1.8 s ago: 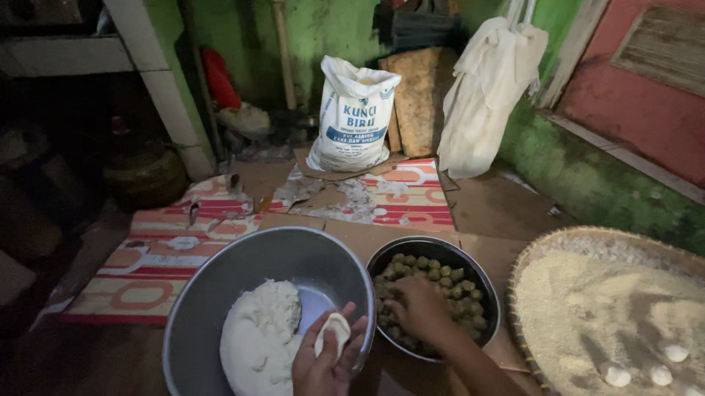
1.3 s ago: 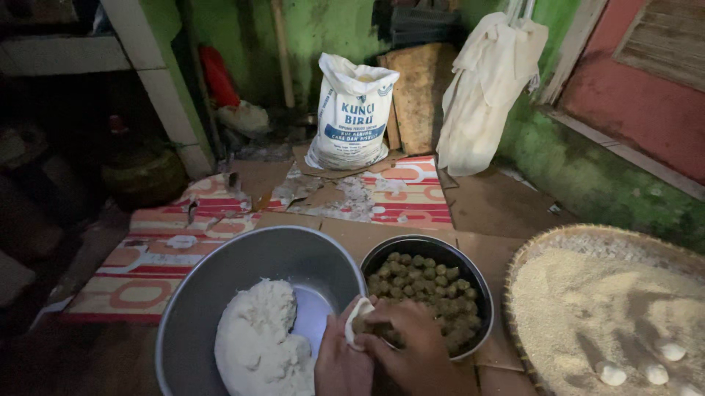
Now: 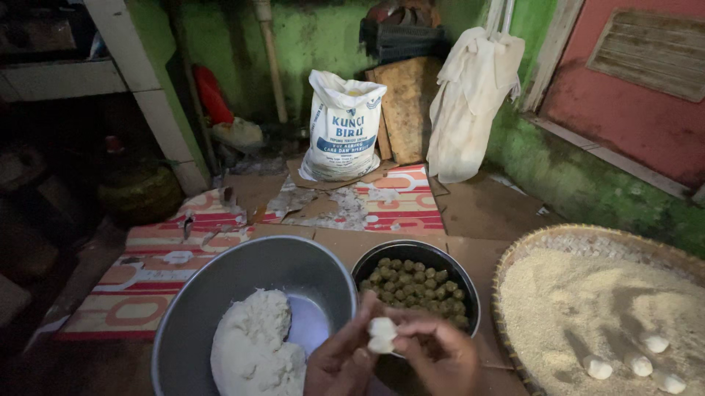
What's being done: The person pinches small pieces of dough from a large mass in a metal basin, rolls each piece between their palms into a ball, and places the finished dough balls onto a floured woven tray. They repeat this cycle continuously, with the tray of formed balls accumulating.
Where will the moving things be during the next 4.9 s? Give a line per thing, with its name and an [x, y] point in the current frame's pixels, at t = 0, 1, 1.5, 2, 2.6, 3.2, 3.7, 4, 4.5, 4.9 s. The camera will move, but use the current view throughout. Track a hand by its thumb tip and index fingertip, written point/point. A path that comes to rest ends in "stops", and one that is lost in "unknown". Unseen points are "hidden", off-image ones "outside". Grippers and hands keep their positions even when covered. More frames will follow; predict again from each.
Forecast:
white dough piece: hidden hidden hidden [287, 337] [317, 307] [274, 338] [282, 327] [312, 322] [358, 302] [371, 332]
left hand: [364, 349]/[365, 317] [233, 364]/[240, 356] [272, 383]/[274, 394] [254, 379]/outside [215, 333]/[233, 317] [239, 319]/[275, 280] [244, 312]/[273, 287] [298, 323]/[306, 348] [301, 336]/[289, 304] [310, 303]/[337, 267]
right hand: [395, 345]/[397, 327] [431, 282]/[411, 283] [273, 326]/[255, 297] [284, 343]/[294, 323] [308, 270]/[296, 281] [254, 327]/[294, 262] [280, 331]/[302, 274] [300, 338]/[293, 305] [360, 284]/[354, 293] [371, 310]/[368, 273]

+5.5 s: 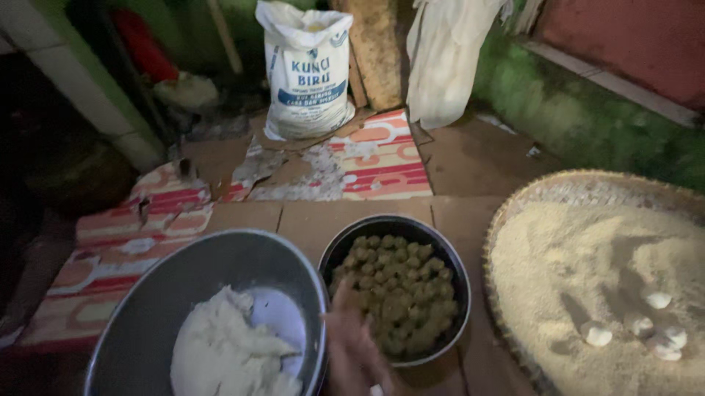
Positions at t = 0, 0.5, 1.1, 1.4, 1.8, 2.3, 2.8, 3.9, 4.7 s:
white dough piece: [377, 390] [407, 355] [326, 333] [326, 331] [336, 313] [372, 337] [374, 332] [618, 290] [618, 290]
brown filling ball: hidden hidden hidden hidden [341, 320] [372, 339] hidden hidden hidden
left hand: [338, 323]/[354, 291] [419, 341]/[417, 310] [318, 328]/[328, 302] [314, 320]/[331, 297] [297, 309]/[336, 285] [358, 329]/[377, 315] [365, 346]/[368, 325] [176, 372]/[184, 361] [266, 370]/[225, 319]
right hand: [357, 324]/[369, 285] [410, 334]/[396, 312] [360, 288]/[355, 276] [360, 265]/[354, 252] [345, 332]/[352, 303] [392, 346]/[394, 318] [397, 351]/[394, 329] [508, 316]/[473, 294] [227, 366]/[216, 338]

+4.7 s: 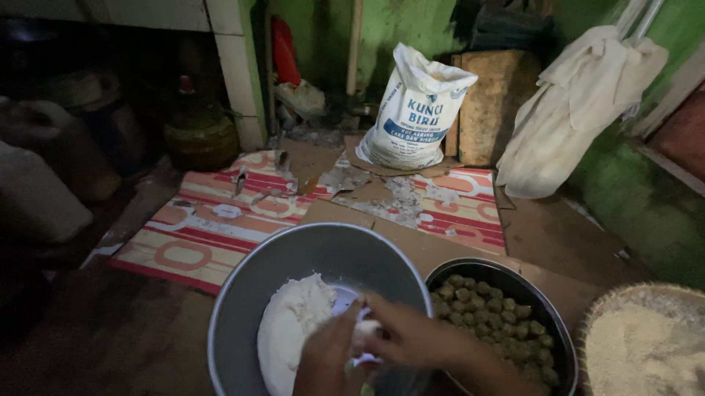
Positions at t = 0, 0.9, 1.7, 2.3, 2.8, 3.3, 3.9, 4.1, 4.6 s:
white dough piece: [367, 331] [481, 340] [479, 361] [477, 375] [456, 356] [441, 344] [440, 349] [427, 339] [471, 352]
white dough piece: hidden [360, 356] [382, 352] stops
brown filling ball: hidden hidden hidden hidden hidden hidden hidden [484, 329] [476, 346]
left hand: [370, 363]/[353, 299] [368, 359]/[360, 337] [396, 340]/[414, 293] [482, 382]/[489, 347] [462, 351]/[466, 333] [435, 336]/[445, 324] [418, 333]/[441, 320] [404, 327]/[432, 313] [448, 332]/[458, 316]
right hand: [358, 341]/[347, 313] [476, 330]/[464, 338] [423, 357]/[462, 306] [488, 363]/[466, 351] [504, 369]/[503, 352] [529, 376]/[528, 360] [475, 358]/[484, 343] [476, 346]/[486, 318] [496, 372]/[502, 355]

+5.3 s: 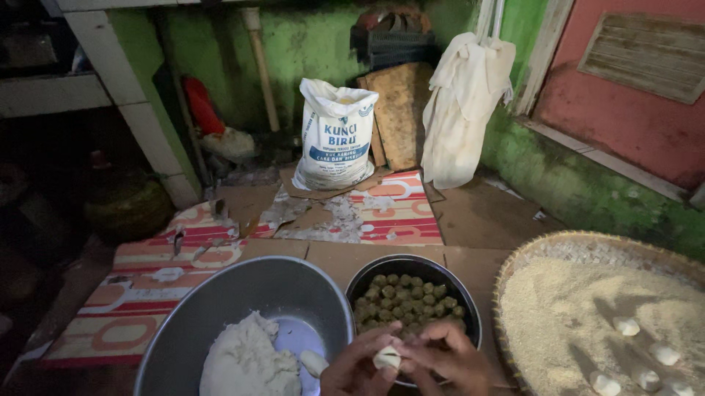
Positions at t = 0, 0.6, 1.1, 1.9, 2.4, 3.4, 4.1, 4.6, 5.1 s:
white dough piece: [387, 358] [402, 347] [479, 330] hidden hidden hidden hidden hidden hidden
white dough piece: [314, 363] [314, 363] hidden hidden [340, 348] hidden [387, 342] [385, 344] [350, 331]
left hand: [388, 365]/[383, 340] [397, 362]/[399, 344] [316, 338]/[300, 315] [265, 355]/[245, 344] [330, 370]/[325, 347] [308, 355]/[335, 303] [372, 344]/[388, 327] [372, 351]/[378, 324] [346, 325]/[354, 314]
right hand: [409, 367]/[401, 344] [414, 363]/[409, 342] [533, 311]/[483, 304] [302, 377]/[304, 358] [329, 358]/[332, 347] [344, 332]/[353, 316] [391, 338]/[390, 295] [386, 333]/[372, 321] [420, 339]/[416, 329]

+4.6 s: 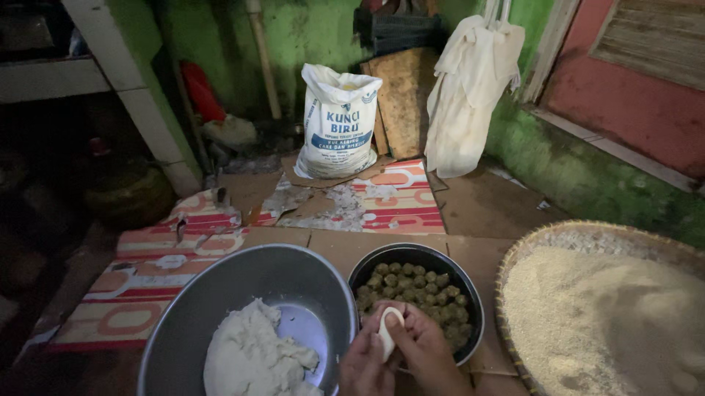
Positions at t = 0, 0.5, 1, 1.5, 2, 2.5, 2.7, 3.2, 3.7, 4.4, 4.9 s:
white dough piece: [389, 330] [354, 317] [359, 318] [366, 311] [382, 332] [386, 327] [393, 329] [427, 374] [607, 318] hidden hidden
white dough piece: hidden hidden hidden hidden hidden hidden hidden hidden hidden [291, 328] [368, 342]
brown filling ball: hidden hidden [406, 302] [371, 309] hidden hidden hidden hidden hidden hidden hidden
left hand: [376, 336]/[382, 311] [350, 311]/[358, 301] [361, 312]/[366, 301] [327, 324]/[370, 292] [380, 339]/[381, 311] [384, 339]/[387, 330] [368, 339]/[383, 325] [422, 386]/[427, 352] [192, 383]/[204, 350] [267, 343]/[250, 330] [350, 350]/[353, 344]
right hand: [390, 319]/[375, 308] [424, 326]/[419, 315] [410, 321]/[409, 298] [382, 343]/[387, 313] [400, 335]/[395, 309] [400, 347]/[395, 330] [407, 343]/[407, 330] [426, 344]/[394, 343] [389, 318]/[373, 317] [291, 338]/[280, 323] [366, 342]/[370, 340]

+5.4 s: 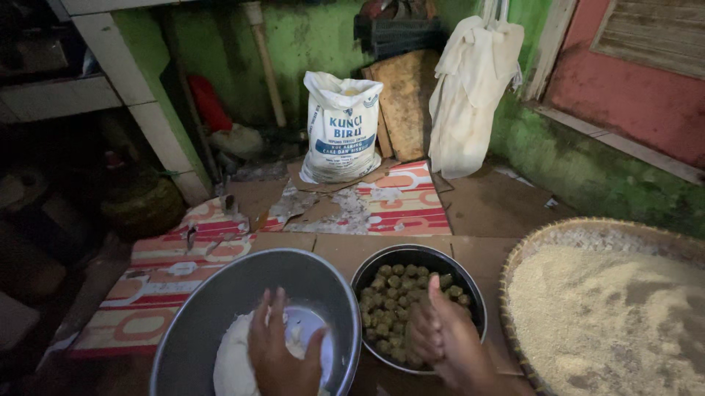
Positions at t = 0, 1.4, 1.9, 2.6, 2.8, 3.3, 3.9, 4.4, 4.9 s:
white dough piece: hidden [387, 345] [313, 337] [360, 328] [374, 328] [386, 343] [392, 337] [475, 327] [578, 314]
brown filling ball: hidden hidden hidden [366, 327] [382, 322] [379, 342] hidden hidden hidden
left hand: [318, 331]/[285, 301] [369, 340]/[388, 318] [309, 335]/[316, 317] [326, 329]/[366, 304] [368, 338]/[368, 299] [396, 360]/[379, 327] [379, 354]/[375, 319] [413, 376]/[398, 346] [183, 395]/[204, 368]
right hand: [434, 285]/[430, 327] [394, 345]/[384, 344] [384, 287]/[378, 271] [376, 360]/[380, 328] [395, 345]/[395, 326] [410, 344]/[407, 318] [411, 353]/[410, 328] [428, 344]/[407, 322] [409, 327]/[378, 325]

